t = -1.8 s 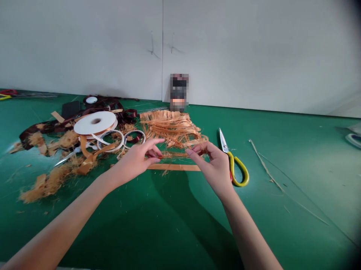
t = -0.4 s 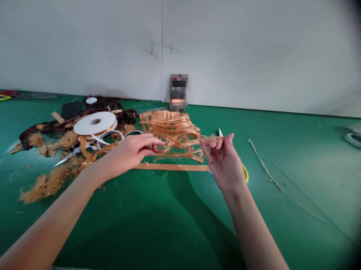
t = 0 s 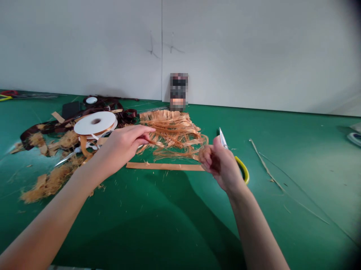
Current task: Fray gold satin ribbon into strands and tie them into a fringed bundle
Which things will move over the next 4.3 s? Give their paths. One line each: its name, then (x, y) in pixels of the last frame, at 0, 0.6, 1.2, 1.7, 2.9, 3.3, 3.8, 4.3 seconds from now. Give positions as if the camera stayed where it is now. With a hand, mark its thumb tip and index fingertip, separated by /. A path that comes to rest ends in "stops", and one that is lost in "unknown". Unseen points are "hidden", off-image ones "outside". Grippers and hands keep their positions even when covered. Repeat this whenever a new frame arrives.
gold satin ribbon strip with frayed end: (155, 139) (153, 139) (126, 124) (136, 184) (146, 170) (134, 182) (142, 169) (130, 178)
left hand: (146, 138)/(155, 133) (143, 136)/(153, 139) (125, 131)/(130, 126) (170, 186)/(170, 182) (146, 176)/(148, 179) (162, 193)/(164, 196) (147, 167)/(147, 165) (149, 163)/(145, 163)
right hand: (213, 137)/(215, 162) (218, 135)/(201, 153) (207, 144)/(200, 143) (182, 189)/(177, 181) (233, 186)/(236, 183) (176, 202)/(167, 197) (214, 189)/(213, 179) (216, 166)/(224, 172)

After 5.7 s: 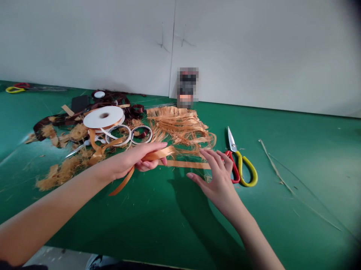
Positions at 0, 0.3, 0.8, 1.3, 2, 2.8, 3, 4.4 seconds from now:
gold satin ribbon strip with frayed end: (151, 157) (166, 158) (151, 150) (158, 156) (157, 158) (156, 156) (156, 157) (159, 156)
left hand: (167, 143)/(165, 166) (174, 161)/(168, 181) (161, 143)/(162, 154) (163, 152)/(166, 160) (163, 157)/(170, 158) (163, 152)/(168, 155) (163, 151)/(169, 155) (166, 151)/(171, 154)
right hand: (190, 172)/(199, 151) (186, 163)/(186, 160) (207, 150)/(204, 159) (208, 144)/(204, 150) (227, 138)/(221, 154) (223, 139)/(223, 160) (232, 140)/(230, 150) (225, 137)/(222, 157)

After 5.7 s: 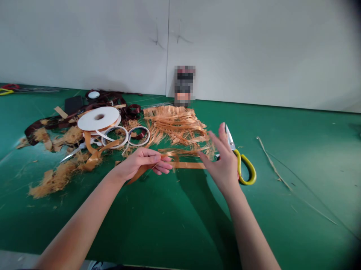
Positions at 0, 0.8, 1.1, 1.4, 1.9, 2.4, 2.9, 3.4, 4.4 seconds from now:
gold satin ribbon strip with frayed end: (158, 158) (159, 156) (160, 156) (159, 155) (161, 154) (160, 155) (163, 158) (160, 157) (135, 198)
left hand: (161, 158)/(169, 159) (161, 155)/(168, 157) (161, 156)/(168, 157) (161, 155)/(167, 156) (161, 155)/(166, 157) (161, 156)/(167, 158) (164, 162)/(174, 157) (161, 157)/(169, 152) (177, 187)/(174, 163)
right hand: (202, 151)/(206, 137) (187, 163)/(188, 162) (215, 141)/(206, 154) (205, 151)/(208, 138) (191, 159)/(199, 156) (223, 138)/(217, 154) (195, 151)/(197, 154) (221, 140)/(227, 157) (200, 184)/(197, 183)

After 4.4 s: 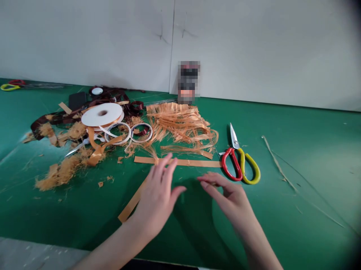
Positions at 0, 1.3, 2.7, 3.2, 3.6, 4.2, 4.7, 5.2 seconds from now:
gold satin ribbon strip with frayed end: (138, 194) (147, 173) (130, 210) (129, 214) (155, 163) (168, 155) (173, 156) (174, 151)
left hand: (180, 184)/(177, 160) (166, 172)/(166, 176) (179, 177)/(187, 160) (172, 173)/(187, 174) (159, 167)/(156, 162) (174, 151)/(166, 150) (179, 151)/(181, 141) (178, 149)/(178, 137)
right hand: (203, 182)/(200, 180) (212, 176)/(210, 171) (175, 174)/(179, 167) (210, 164)/(208, 163) (190, 163)/(192, 159) (200, 141)/(198, 146) (195, 147)/(203, 144) (202, 146)/(201, 156)

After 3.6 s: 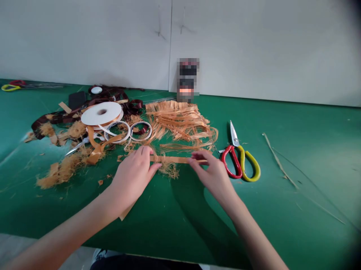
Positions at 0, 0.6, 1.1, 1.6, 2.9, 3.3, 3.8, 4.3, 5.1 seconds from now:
gold satin ribbon strip with frayed end: (153, 160) (166, 152) (172, 153) (172, 149) (172, 150) (172, 152) (165, 150) (161, 149) (167, 146)
left hand: (157, 165)/(154, 159) (173, 149)/(165, 147) (178, 148)/(180, 139) (177, 146)/(177, 134) (174, 144)/(174, 130) (172, 145)/(174, 130) (168, 144)/(170, 142) (170, 142)/(171, 142) (172, 144)/(173, 144)
right hand: (189, 160)/(191, 156) (199, 138)/(196, 143) (193, 144)/(201, 141) (200, 142)/(199, 154) (204, 142)/(196, 143) (190, 152)/(190, 143) (217, 135)/(215, 132) (212, 141)/(207, 136) (221, 139)/(210, 124)

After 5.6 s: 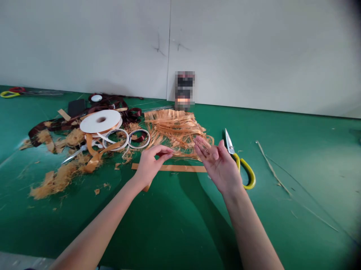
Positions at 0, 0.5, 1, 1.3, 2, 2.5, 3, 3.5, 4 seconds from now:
gold satin ribbon strip with frayed end: (165, 156) (170, 154) (167, 154) (165, 158) (163, 161) (166, 162) (166, 167) (162, 158) (154, 152)
left hand: (172, 154)/(174, 153) (165, 150)/(170, 151) (171, 154)/(172, 149) (170, 152)/(171, 148) (171, 154)/(171, 150) (178, 163)/(178, 158) (180, 170)/(183, 162) (168, 150)/(165, 142) (157, 143)/(155, 136)
right hand: (221, 139)/(218, 161) (192, 159)/(193, 160) (213, 148)/(209, 134) (203, 148)/(202, 158) (201, 155)/(198, 147) (216, 145)/(210, 155) (205, 145)/(202, 150) (208, 158)/(198, 148) (220, 143)/(216, 156)

